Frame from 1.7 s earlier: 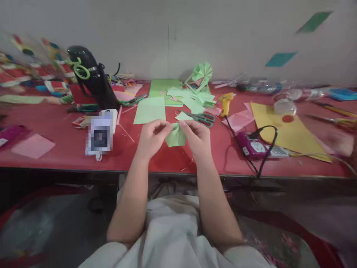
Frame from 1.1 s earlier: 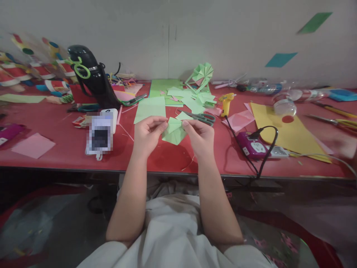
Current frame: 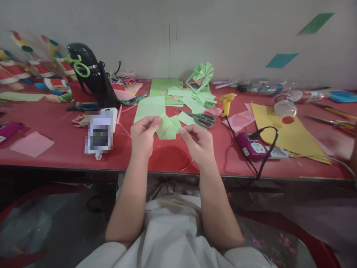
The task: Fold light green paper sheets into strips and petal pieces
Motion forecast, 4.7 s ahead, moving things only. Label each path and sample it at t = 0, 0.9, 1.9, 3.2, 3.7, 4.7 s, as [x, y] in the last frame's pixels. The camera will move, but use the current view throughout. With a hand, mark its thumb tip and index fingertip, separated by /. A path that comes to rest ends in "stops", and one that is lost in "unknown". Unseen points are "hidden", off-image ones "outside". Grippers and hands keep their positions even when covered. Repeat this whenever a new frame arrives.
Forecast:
folded light green paper piece: [168, 128] [166, 128] [166, 133] [172, 131] [173, 130] [169, 137]
left hand: [162, 117]/[162, 119] [158, 114]/[157, 118] [164, 121]/[159, 118] [177, 131]/[172, 129] [169, 124]/[167, 123] [166, 120]/[167, 127]
right hand: [180, 129]/[180, 134] [176, 130]/[177, 136] [178, 133]/[179, 139] [179, 132]/[183, 141] [179, 131]/[184, 141] [174, 137]/[180, 146]

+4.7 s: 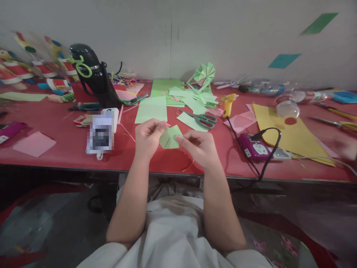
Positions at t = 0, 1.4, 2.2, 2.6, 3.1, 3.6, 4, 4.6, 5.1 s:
folded light green paper piece: [171, 138] [178, 134] [177, 136] [178, 138] [179, 142] [178, 151] stops
left hand: [168, 121]/[169, 127] [179, 133]/[178, 120] [176, 133]/[178, 122] [177, 134]/[176, 127] [180, 136]/[176, 129] [176, 143]/[173, 144] [177, 144]/[173, 145] [174, 144]/[173, 146] [171, 143]/[172, 148]
right hand: [176, 138]/[181, 147] [185, 129]/[180, 121] [186, 130]/[180, 124] [183, 132]/[181, 124] [183, 133]/[180, 131] [181, 142]/[180, 143] [182, 142]/[180, 145] [177, 144]/[181, 146] [180, 143]/[177, 145]

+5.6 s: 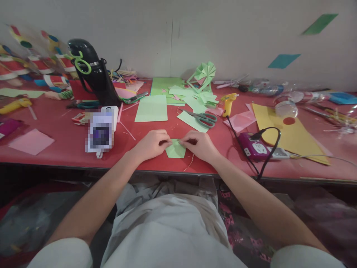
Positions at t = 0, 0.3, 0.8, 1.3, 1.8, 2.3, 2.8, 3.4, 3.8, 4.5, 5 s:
folded light green paper piece: [176, 149] [176, 148] [175, 148] [175, 149] [174, 150] [173, 150] [175, 147] [175, 142] [176, 143] [178, 131] [179, 129]
left hand: [171, 142]/[171, 147] [171, 142]/[173, 144] [169, 143]/[171, 146] [168, 145]/[170, 146] [167, 145]/[173, 146] [174, 144]/[172, 144] [174, 141]/[172, 142] [176, 136]/[175, 139] [176, 136]/[174, 139] [173, 129]/[175, 135] [174, 133]/[175, 121]
right hand: [181, 142]/[180, 144] [181, 141]/[179, 143] [184, 144]/[179, 146] [181, 148]/[178, 148] [181, 146]/[174, 148] [182, 149]/[175, 150] [179, 141]/[180, 143] [181, 135]/[182, 140] [179, 136]/[180, 139] [181, 133]/[181, 134] [183, 134]/[185, 123]

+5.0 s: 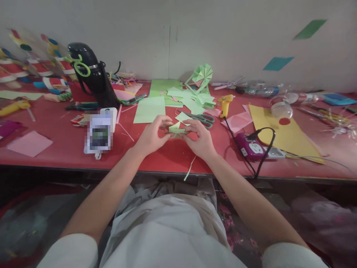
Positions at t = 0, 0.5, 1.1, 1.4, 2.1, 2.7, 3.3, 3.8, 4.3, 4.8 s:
folded light green paper piece: [177, 130] [176, 135] [174, 139] stops
thin light green paper strip: [190, 167] [190, 167] [190, 167] [190, 167] [190, 167] [190, 167] [193, 165] [204, 151] [214, 138] [214, 138]
left hand: [172, 134]/[173, 122] [168, 137]/[174, 137] [171, 146]/[172, 147] [171, 144]/[172, 146] [170, 141]/[166, 145] [163, 145]/[172, 146] [163, 148]/[173, 144] [162, 149]/[175, 144] [165, 149]/[174, 145] [170, 154]/[171, 157]
right hand: [181, 134]/[183, 123] [181, 138]/[181, 136] [180, 148]/[177, 147] [177, 145]/[177, 147] [177, 142]/[180, 143] [182, 142]/[176, 144] [193, 155]/[195, 157] [190, 141]/[183, 138] [179, 152]/[178, 147] [175, 156]/[172, 148]

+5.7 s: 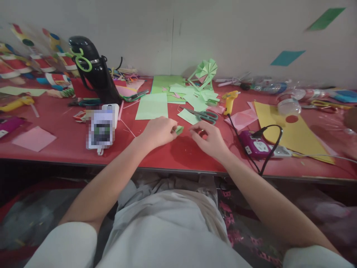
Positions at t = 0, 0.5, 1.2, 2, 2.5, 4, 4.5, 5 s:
folded light green paper piece: [178, 130] [180, 107] [176, 111] [179, 112] [181, 115] [181, 124] [182, 130] [183, 130]
left hand: [175, 132]/[172, 135] [176, 110]/[176, 112] [174, 116]/[171, 116] [181, 120]/[174, 124] [180, 112]/[179, 114] [180, 119]/[177, 124] [180, 124]/[176, 128] [179, 127]/[177, 129]
right hand: [190, 132]/[188, 134] [180, 109]/[187, 119] [181, 114]/[183, 121] [185, 113]/[182, 114] [186, 114]/[179, 112] [181, 115]/[180, 118] [179, 119]/[181, 124] [181, 119]/[182, 124]

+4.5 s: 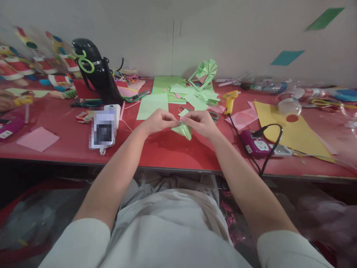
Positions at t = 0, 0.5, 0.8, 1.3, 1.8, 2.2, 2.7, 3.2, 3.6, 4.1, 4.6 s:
folded light green paper piece: [183, 130] [184, 130] [186, 121] [183, 116] [178, 116] [180, 119] [178, 119] [177, 122] [179, 117] stops
left hand: [181, 123]/[178, 128] [181, 126]/[179, 128] [181, 118]/[181, 115] [181, 114]/[178, 112] [180, 111]/[176, 112] [182, 115]/[181, 113] [181, 115]/[181, 115] [180, 115]/[180, 117] [182, 115]/[177, 113] stops
right hand: [181, 119]/[182, 124] [182, 119]/[184, 124] [187, 110]/[188, 117] [189, 104]/[186, 110] [182, 114]/[184, 113] [181, 115]/[185, 116] [180, 115]/[184, 117] [180, 116]/[182, 116] [182, 113]/[185, 115] stops

